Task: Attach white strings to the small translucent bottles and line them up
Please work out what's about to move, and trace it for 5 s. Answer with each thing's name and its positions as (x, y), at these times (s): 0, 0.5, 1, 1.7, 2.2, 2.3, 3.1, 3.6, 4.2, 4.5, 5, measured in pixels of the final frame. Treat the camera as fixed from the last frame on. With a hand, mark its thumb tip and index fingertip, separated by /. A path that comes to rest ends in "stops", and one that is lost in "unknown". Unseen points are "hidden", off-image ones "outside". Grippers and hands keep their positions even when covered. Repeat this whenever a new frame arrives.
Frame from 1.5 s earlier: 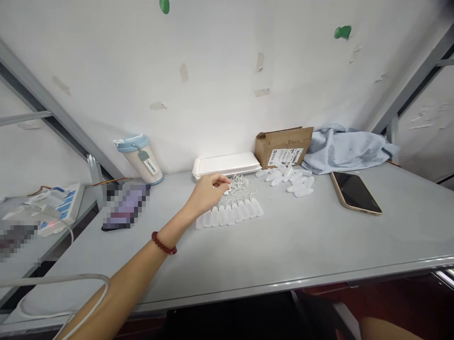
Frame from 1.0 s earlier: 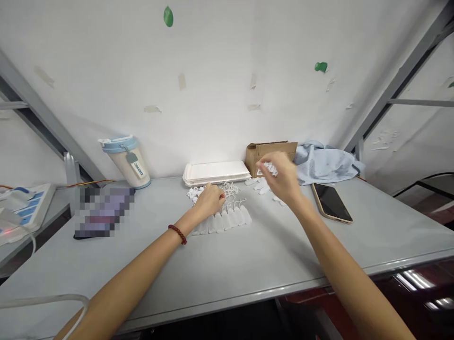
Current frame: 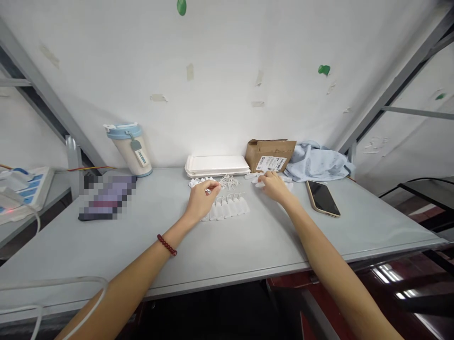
small translucent bottle: (260, 184) (241, 190) (232, 191) (231, 192) (231, 188) (231, 188) (246, 192) (250, 201) stops
white string: (219, 186) (222, 186) (225, 187) (227, 187) (228, 185) (230, 184) hidden hidden hidden hidden hidden
left hand: (221, 186)/(222, 188) (222, 186)/(223, 187) (225, 188)/(226, 188) (227, 190)/(229, 189) (227, 190)/(226, 181) (229, 192)/(230, 181) (250, 198)/(248, 185) (254, 207)/(250, 198) (254, 210)/(251, 201) (254, 211)/(250, 202) (240, 187)/(237, 190)
right hand: (266, 186)/(259, 182) (237, 193)/(234, 188) (232, 197)/(229, 192) (231, 196)/(227, 187) (233, 192)/(230, 185) (233, 191)/(230, 183) (247, 185)/(246, 191) (255, 194)/(251, 199) (253, 196)/(251, 202) (252, 197)/(251, 203) (266, 183)/(259, 183)

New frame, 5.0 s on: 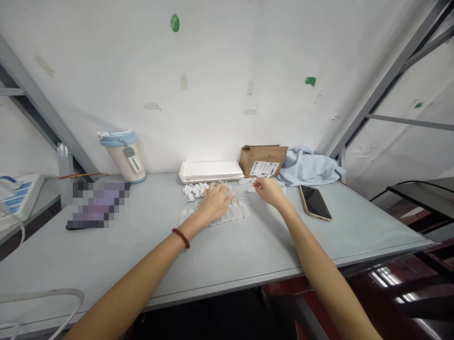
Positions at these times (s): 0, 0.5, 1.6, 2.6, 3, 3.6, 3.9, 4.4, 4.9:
small translucent bottle: hidden hidden (253, 190) (250, 189) (238, 186) (234, 187) stops
left hand: (233, 193)/(230, 195) (235, 197)/(228, 201) (237, 198)/(229, 203) (232, 191)/(226, 199) (223, 180)/(224, 174) (214, 193)/(223, 175) (216, 186)/(223, 173) (228, 181)/(227, 178) (229, 181)/(226, 180)
right hand: (259, 188)/(253, 189) (259, 192)/(251, 186) (260, 192)/(251, 187) (255, 193)/(248, 187) (242, 189)/(239, 183) (238, 191)/(235, 186) (238, 191)/(235, 185) (233, 193)/(230, 186) (233, 193)/(231, 185)

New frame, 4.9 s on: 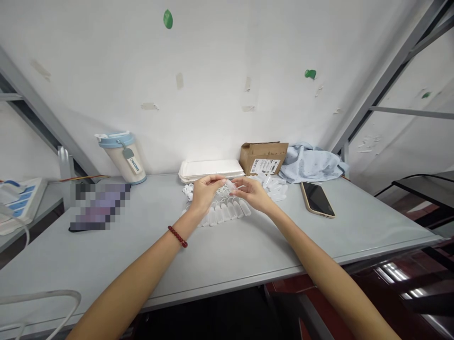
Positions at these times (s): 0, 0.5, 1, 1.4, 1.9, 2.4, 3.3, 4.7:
small translucent bottle: (231, 186) (231, 187) (230, 187) (237, 186) (243, 187) (251, 201) (250, 206) (250, 207)
left hand: (228, 180)/(225, 178) (230, 182)/(227, 180) (224, 182)/(225, 178) (240, 192)/(240, 184) (247, 192)/(247, 183) (255, 207)/(251, 196) (253, 212)/(249, 201) (214, 190)/(224, 187)
right hand: (233, 192)/(231, 184) (232, 192)/(230, 182) (232, 189)/(232, 184) (239, 185)/(237, 181) (244, 185)/(242, 183) (247, 194)/(253, 201) (250, 199)/(255, 206) (268, 184)/(262, 183)

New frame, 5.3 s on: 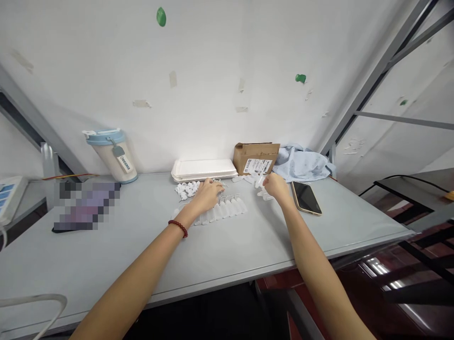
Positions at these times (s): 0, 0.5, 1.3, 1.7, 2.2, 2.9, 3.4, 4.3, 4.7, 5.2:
small translucent bottle: hidden (269, 197) (267, 196) (265, 178) (250, 179) (239, 178) (230, 184) stops
left hand: (213, 195)/(225, 193) (215, 196)/(226, 191) (212, 194)/(223, 190) (215, 197)/(221, 202) (221, 195)/(225, 199) (217, 196)/(221, 198) (214, 173)/(216, 174) (224, 181)/(221, 177) stops
right hand: (270, 187)/(264, 185) (273, 189)/(269, 192) (269, 194)/(267, 196) (266, 182)/(263, 184) (256, 178)/(253, 179) (247, 180)/(245, 182) (238, 188)/(235, 188) (234, 193)/(229, 196) (233, 194)/(231, 193) (233, 192)/(231, 191)

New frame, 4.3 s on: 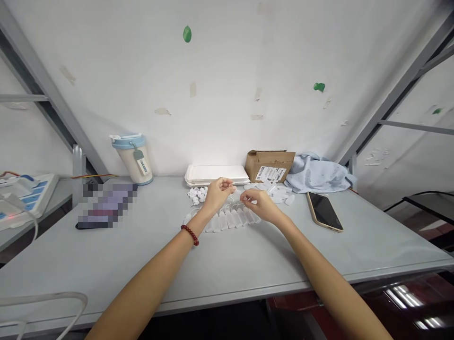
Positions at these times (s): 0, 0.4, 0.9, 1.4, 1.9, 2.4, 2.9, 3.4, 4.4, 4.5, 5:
small translucent bottle: (238, 195) (240, 195) (240, 194) (242, 193) (242, 192) (248, 189) (250, 195) (257, 212) (259, 208) (258, 209) (259, 212)
left hand: (237, 188)/(234, 184) (239, 188)/(236, 182) (239, 188)/(235, 182) (244, 190)/(241, 185) (242, 191)/(242, 187) (251, 198)/(253, 184) (249, 202)/(250, 192) (261, 225)/(257, 210) (244, 232)/(240, 206) (234, 234)/(230, 205) (217, 233)/(212, 205)
right hand: (246, 201)/(241, 204) (245, 202)/(244, 201) (246, 200)/(244, 199) (242, 200)/(245, 192) (242, 198)/(243, 189) (250, 192)/(247, 186) (254, 200)/(255, 194) (259, 211)/(258, 207) (258, 231)/(254, 200) (256, 233)/(255, 198) (221, 239)/(219, 203)

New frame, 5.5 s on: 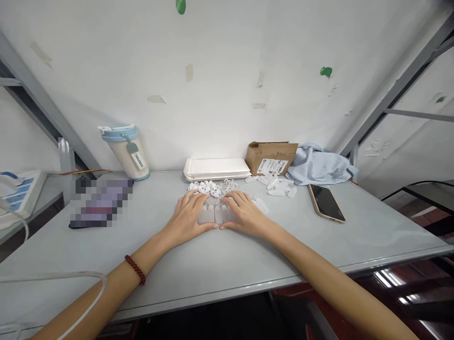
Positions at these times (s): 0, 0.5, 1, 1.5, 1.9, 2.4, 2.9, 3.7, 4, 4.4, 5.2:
small translucent bottle: hidden hidden hidden hidden (269, 187) (265, 182) (260, 181) (229, 197) stops
white string: hidden hidden hidden hidden (227, 186) (222, 177) (221, 176) (221, 195) (224, 198) (225, 199) (223, 192)
left hand: (216, 225)/(212, 196) (211, 213)/(205, 191) (204, 195)/(207, 193) (226, 189)/(224, 191) (223, 187)/(226, 193) (220, 178)/(222, 181) (217, 176)/(218, 180) (223, 195)/(224, 197) (226, 199)/(226, 201) (230, 202)/(230, 206) (222, 199)/(223, 186)
right hand: (220, 228)/(219, 202) (239, 192)/(238, 183) (279, 185)/(269, 178) (280, 188)/(268, 181) (273, 187)/(267, 184) (273, 188)/(267, 185) (267, 181)/(261, 177) (231, 203)/(227, 192) (229, 207)/(225, 196) (228, 208)/(223, 200) (229, 205)/(227, 198)

